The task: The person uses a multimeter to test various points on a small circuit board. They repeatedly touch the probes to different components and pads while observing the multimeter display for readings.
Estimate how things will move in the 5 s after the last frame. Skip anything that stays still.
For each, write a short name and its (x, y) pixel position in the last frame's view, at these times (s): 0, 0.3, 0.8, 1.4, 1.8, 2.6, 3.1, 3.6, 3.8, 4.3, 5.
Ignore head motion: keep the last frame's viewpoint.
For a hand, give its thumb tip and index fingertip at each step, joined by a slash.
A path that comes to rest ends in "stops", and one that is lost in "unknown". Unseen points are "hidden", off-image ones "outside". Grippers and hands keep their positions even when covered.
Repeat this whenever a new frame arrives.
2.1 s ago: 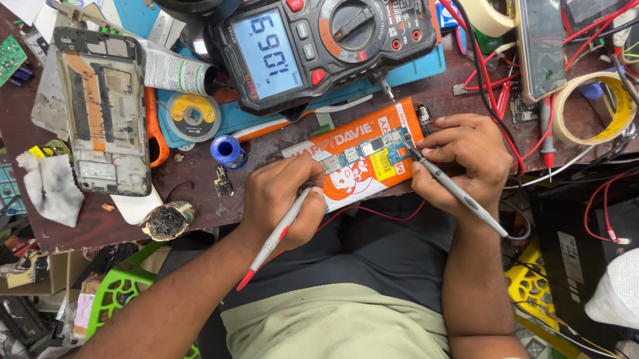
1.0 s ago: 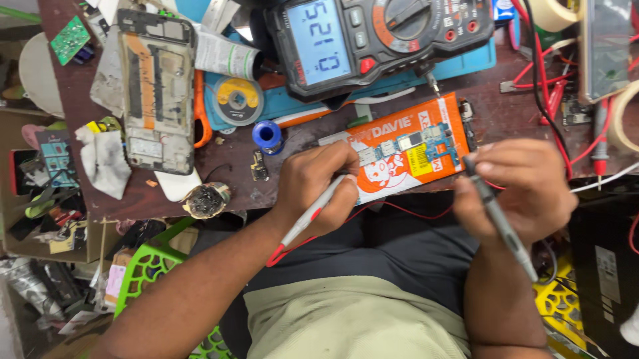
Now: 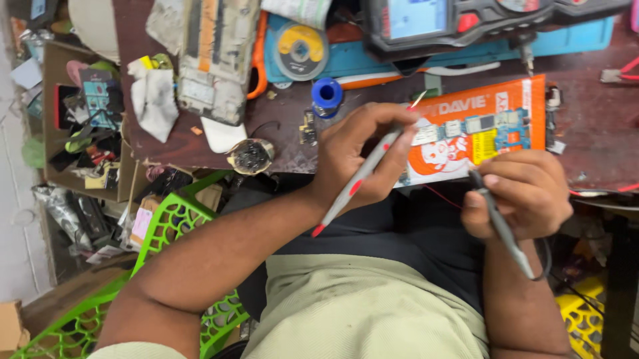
grey multimeter probe with red lead: (359, 177) (340, 128) (362, 119) (374, 114) (374, 108) (377, 110) (377, 111) (377, 111) (376, 113) (377, 115) (373, 117)
grey multimeter probe with black lead: (500, 222) (521, 222) (511, 222) (509, 221) (477, 224) (463, 215) (461, 216) (471, 221) (467, 221) (467, 222) (474, 222)
left hand: (411, 135)/(406, 119) (411, 127)/(408, 116) (411, 120)/(406, 129) (416, 120)/(410, 130) (416, 117)/(408, 128) (414, 119)/(406, 131) (413, 119)/(407, 132) (414, 119)/(406, 130) stops
right hand: (470, 185)/(496, 176) (493, 179)/(511, 172) (485, 175)/(499, 170) (481, 175)/(496, 170) (428, 181)/(444, 171) (417, 170)/(435, 163) (416, 171)/(434, 165) (421, 176)/(439, 176) (419, 178)/(434, 176) (418, 181)/(436, 179) (425, 181)/(440, 181)

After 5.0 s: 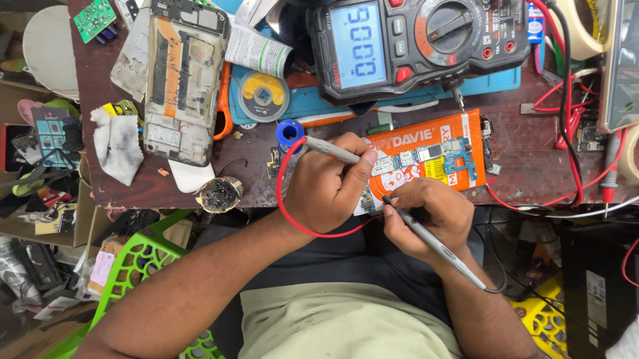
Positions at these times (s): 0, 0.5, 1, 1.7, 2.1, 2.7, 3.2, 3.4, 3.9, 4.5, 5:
grey multimeter probe with red lead: (334, 152) (335, 151) (335, 155) (334, 156) (325, 158) stops
grey multimeter probe with black lead: (433, 241) (433, 243) (436, 243) (483, 249) (505, 226) (505, 231) (486, 223) (487, 219) stops
right hand: (388, 206)/(400, 205) (386, 206)/(401, 205) (389, 208)/(401, 206) (477, 218)/(449, 205) (490, 170)/(512, 169) (478, 169)/(496, 173) (456, 171)/(470, 179) stops

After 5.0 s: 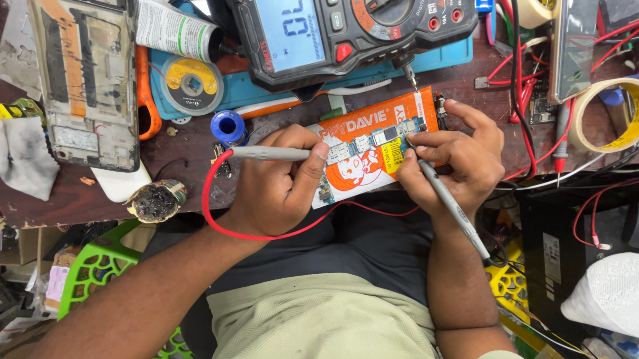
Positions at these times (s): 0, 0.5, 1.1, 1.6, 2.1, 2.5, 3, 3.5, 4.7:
grey multimeter probe with red lead: (274, 154) (277, 153) (274, 153) (274, 153) (276, 153) (275, 154) (275, 154) (275, 154) (267, 141)
grey multimeter probe with black lead: (449, 201) (449, 201) (447, 201) (448, 200) (448, 202) (449, 202) (448, 202) (447, 203) (433, 205)
left hand: (322, 147)/(317, 155) (324, 148)/(318, 156) (322, 148)/(317, 155) (322, 147)/(317, 157) (322, 147)/(317, 156) (322, 148)/(317, 155) (322, 149)/(317, 156) (322, 148)/(317, 156) (281, 108)/(280, 116)

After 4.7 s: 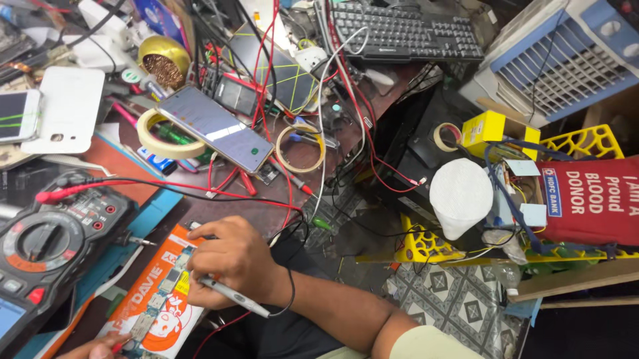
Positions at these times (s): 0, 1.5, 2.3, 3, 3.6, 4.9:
grey multimeter probe with red lead: (117, 348) (109, 345) (106, 349) outside outside outside
grey multimeter probe with black lead: (233, 294) (232, 298) (232, 298) (243, 297) (257, 286) (248, 266)
left hand: (107, 313)/(117, 316) (105, 293)/(111, 298) (98, 309)/(103, 314) (110, 343)/(115, 346) (93, 357)/(104, 351) (123, 345)/(95, 335)
right hand: (197, 281)/(204, 274) (195, 281)/(209, 276) (195, 282)/(208, 277) (193, 280)/(199, 279) (222, 274)/(227, 246) (215, 250)/(225, 235)

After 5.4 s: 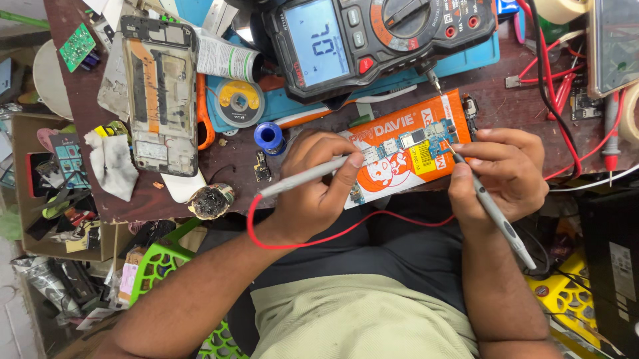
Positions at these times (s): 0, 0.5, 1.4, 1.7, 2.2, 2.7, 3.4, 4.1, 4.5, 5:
grey multimeter probe with red lead: (308, 177) (315, 177) (317, 177) (318, 176) (317, 177) (320, 176) (321, 177) (320, 179) (318, 180) (315, 181)
grey multimeter probe with black lead: (494, 210) (489, 212) (482, 209) (482, 211) (480, 210) (478, 209) (451, 213) (451, 213) (469, 214) (458, 210)
left hand: (359, 158)/(352, 155) (363, 157)/(358, 158) (365, 157)/(359, 159) (367, 158)/(359, 160) (368, 160)/(361, 157) stops
right hand: (458, 157)/(477, 162) (454, 156)/(473, 163) (450, 156)/(468, 164) (449, 156)/(467, 164) (449, 155)/(465, 163) (445, 154)/(463, 163) (410, 168)/(424, 172) (408, 171)/(423, 172) (427, 161)/(445, 171) (420, 160)/(436, 170)

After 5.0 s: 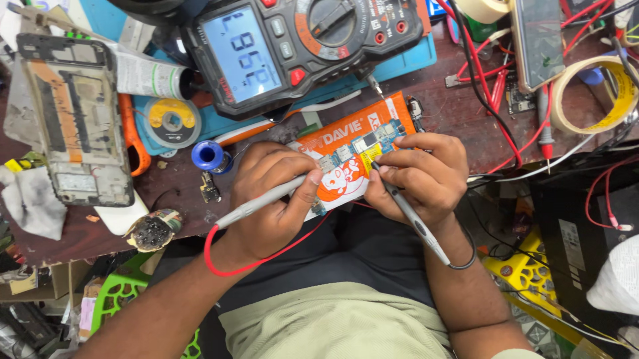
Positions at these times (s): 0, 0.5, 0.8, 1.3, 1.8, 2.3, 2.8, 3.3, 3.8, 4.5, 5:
grey multimeter probe with black lead: (411, 214) (485, 224) (465, 204) (455, 210) (468, 212) (450, 204) (469, 207) (468, 209) (464, 208) stops
left hand: (321, 174)/(314, 173) (320, 174)/(314, 171) (320, 175)/(314, 171) (309, 170)/(305, 173) (303, 173)/(301, 175) (308, 173)/(304, 175) stops
right hand: (371, 167)/(387, 176) (448, 153)/(456, 156) (460, 139)/(451, 129) (430, 149)/(421, 141) (441, 163)/(426, 138) (419, 156)/(425, 144) (417, 152)/(435, 156) (410, 158)/(428, 162) stops

